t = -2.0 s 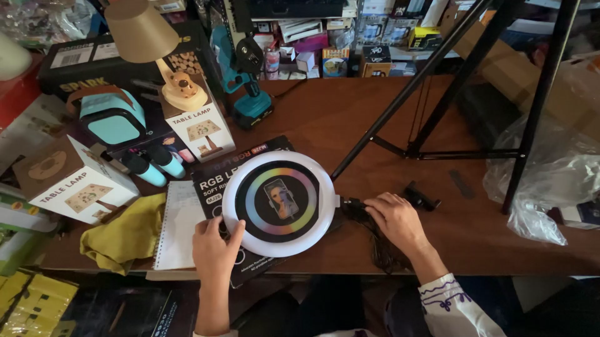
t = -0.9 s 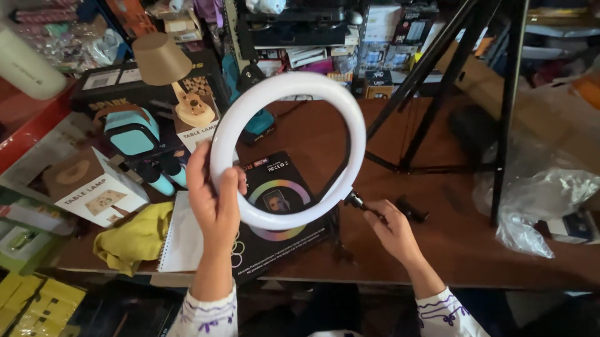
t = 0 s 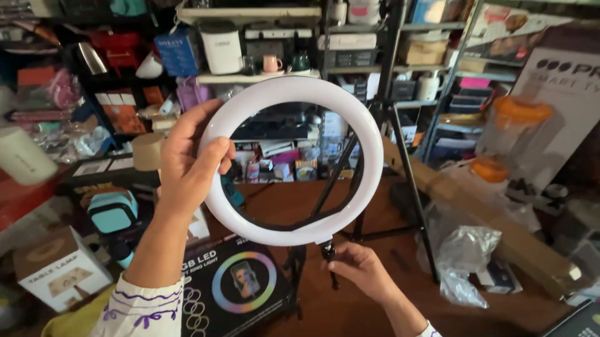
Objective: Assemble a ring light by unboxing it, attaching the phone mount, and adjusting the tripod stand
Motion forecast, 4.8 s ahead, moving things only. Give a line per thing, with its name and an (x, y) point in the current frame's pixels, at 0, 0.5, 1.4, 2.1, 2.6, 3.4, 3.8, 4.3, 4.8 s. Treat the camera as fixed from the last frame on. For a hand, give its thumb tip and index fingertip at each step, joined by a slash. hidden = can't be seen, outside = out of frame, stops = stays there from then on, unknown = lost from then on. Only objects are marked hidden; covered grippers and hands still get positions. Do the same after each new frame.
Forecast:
white ring light with black stem and cable: (291, 161) (313, 140) (321, 167) (284, 208) (262, 238) (242, 278) stops
left hand: (224, 137)/(223, 105) (237, 111)/(240, 74) (261, 142)/(268, 118) (237, 182)/(241, 162) (214, 223)/(213, 211) (198, 274)/(192, 268) (205, 284)/(188, 268) (324, 307)/(324, 293) (328, 306)/(327, 300)
right hand: (329, 264)/(334, 258) (336, 257)/(336, 245) (326, 275)/(323, 274) (310, 308)/(307, 307) (311, 310)/(306, 308) (308, 316)/(310, 299) (322, 319)/(319, 296) (331, 312)/(327, 287) (364, 278)/(368, 262)

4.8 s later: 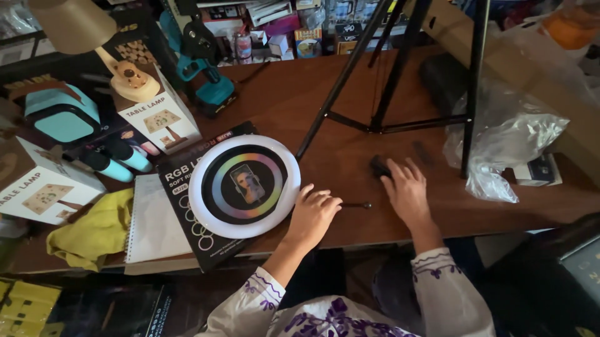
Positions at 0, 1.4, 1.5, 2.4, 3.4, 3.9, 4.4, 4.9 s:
black phone holder clamp: (381, 168) (379, 197) (379, 197) (386, 200) (349, 220) (353, 215) (370, 188) (357, 202)
left hand: (341, 207)/(339, 201) (339, 207)/(338, 201) (339, 206)/(338, 200) (336, 213)/(333, 209) (321, 237)/(316, 216) (332, 241)/(328, 230) (307, 211)/(306, 194) (317, 218)/(317, 197)
right hand: (382, 177)/(388, 160) (376, 208)/(384, 204) (377, 208)/(386, 201) (386, 205)/(392, 194) (348, 231)/(355, 205) (351, 222)/(357, 200) (367, 196)/(375, 173) (354, 207)/(360, 184)

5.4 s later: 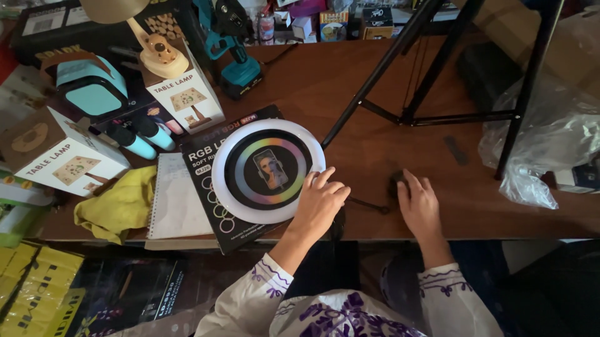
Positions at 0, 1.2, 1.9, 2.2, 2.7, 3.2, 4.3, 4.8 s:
white ring light with black stem and cable: (269, 171) (269, 173) (269, 172) (268, 172) (266, 172) (269, 174) (266, 179) (250, 163)
left hand: (343, 204)/(346, 190) (341, 206)/(344, 183) (329, 199)/(330, 186) (327, 197)/(328, 186) (302, 193)/(303, 181) (232, 198)/(213, 187) (230, 201)/(197, 186) (197, 198)/(164, 168)
right hand: (400, 183)/(405, 170) (415, 188)/(411, 181) (339, 203)/(342, 188) (338, 203)/(340, 188) (337, 203)/(338, 189) (330, 201)/(335, 189) (328, 203)/(336, 192) (332, 224)/(326, 198)

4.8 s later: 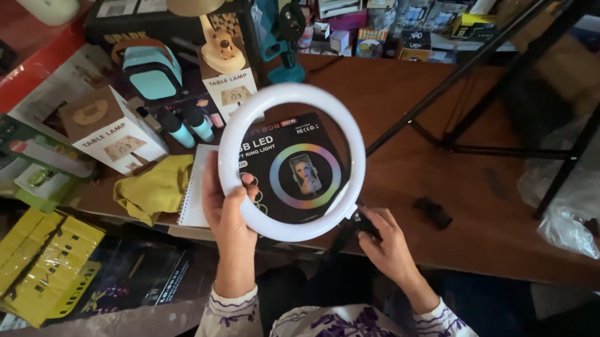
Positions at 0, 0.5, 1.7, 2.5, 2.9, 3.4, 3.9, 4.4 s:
white ring light with black stem and cable: (292, 162) (345, 136) (368, 108) (446, 50) outside outside outside (336, 89)
left hand: (242, 187)/(214, 154) (262, 180)/(239, 110) (296, 105)/(282, 47) (381, 177)/(368, 104) (435, 94)/(441, 17) (504, 128)/(512, 41) (411, 149)/(417, 86) (295, 187)/(290, 157)
right hand: (360, 233)/(357, 207) (370, 243)/(370, 226) (390, 251)/(380, 243) (414, 226)/(404, 218) (455, 188)/(446, 175) (465, 193)/(455, 184) (430, 202)/(424, 197) (375, 225)/(377, 224)

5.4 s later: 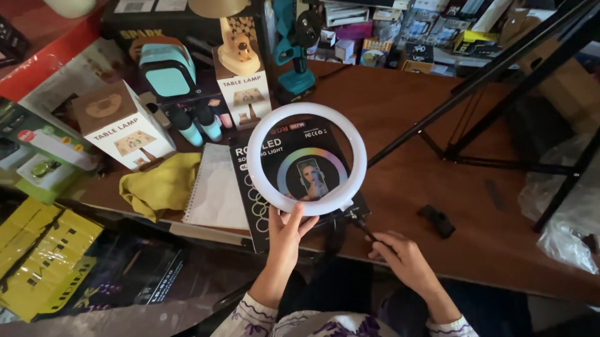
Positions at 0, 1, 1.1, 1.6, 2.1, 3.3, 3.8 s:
white ring light with black stem and cable: (307, 159) (305, 167) (306, 167) (308, 168) (308, 168) (308, 172) (306, 172)
black phone holder clamp: (436, 221) (436, 221) (436, 221) (436, 221) (423, 228) (415, 231) (422, 233)
left hand: (299, 205)/(293, 196) (296, 223)/(263, 194) (318, 223)/(307, 198) (383, 224)/(386, 220) (393, 237)/(398, 221) (397, 236)/(390, 231) (392, 239)/(388, 235)
right hand: (375, 245)/(369, 238) (379, 234)/(377, 226) (380, 234)/(377, 226) (430, 227)/(444, 212) (422, 238)/(443, 221) (415, 242)/(415, 229) (421, 238)/(427, 226)

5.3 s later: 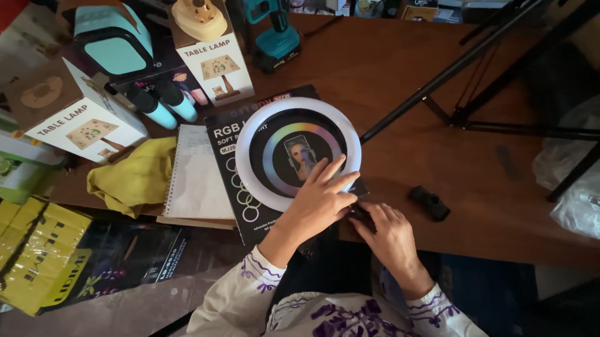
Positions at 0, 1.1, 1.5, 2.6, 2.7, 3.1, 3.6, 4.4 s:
left hand: (347, 209)/(354, 200) (322, 235)/(317, 223) (342, 212)/(342, 203) (344, 215)/(348, 204) stops
right hand: (352, 220)/(361, 202) (349, 228)/(365, 207) (349, 229)/(361, 209) (354, 222)/(359, 204) (354, 221)/(358, 205) (360, 221)/(363, 209) (366, 221)/(361, 213) (358, 228)/(367, 207)

